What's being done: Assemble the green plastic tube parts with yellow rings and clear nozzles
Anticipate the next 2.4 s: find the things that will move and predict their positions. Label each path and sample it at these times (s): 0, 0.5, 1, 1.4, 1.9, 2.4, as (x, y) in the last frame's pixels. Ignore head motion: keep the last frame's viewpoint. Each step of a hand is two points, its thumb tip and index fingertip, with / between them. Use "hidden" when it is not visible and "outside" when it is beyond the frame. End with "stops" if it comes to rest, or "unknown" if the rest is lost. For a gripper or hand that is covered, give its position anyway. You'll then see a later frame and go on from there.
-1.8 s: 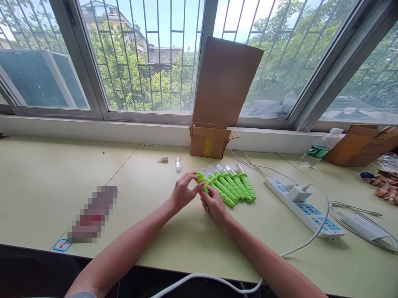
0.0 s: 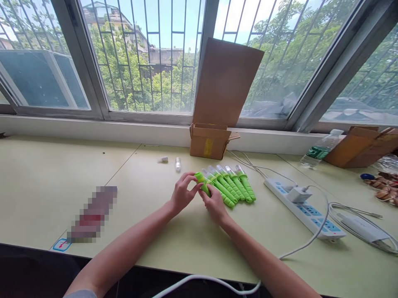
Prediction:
left hand: (201, 185)/(198, 182) (202, 186)/(199, 182) (203, 187)/(200, 183) (197, 185)/(197, 180) (199, 189)/(199, 184) (186, 173)/(186, 170)

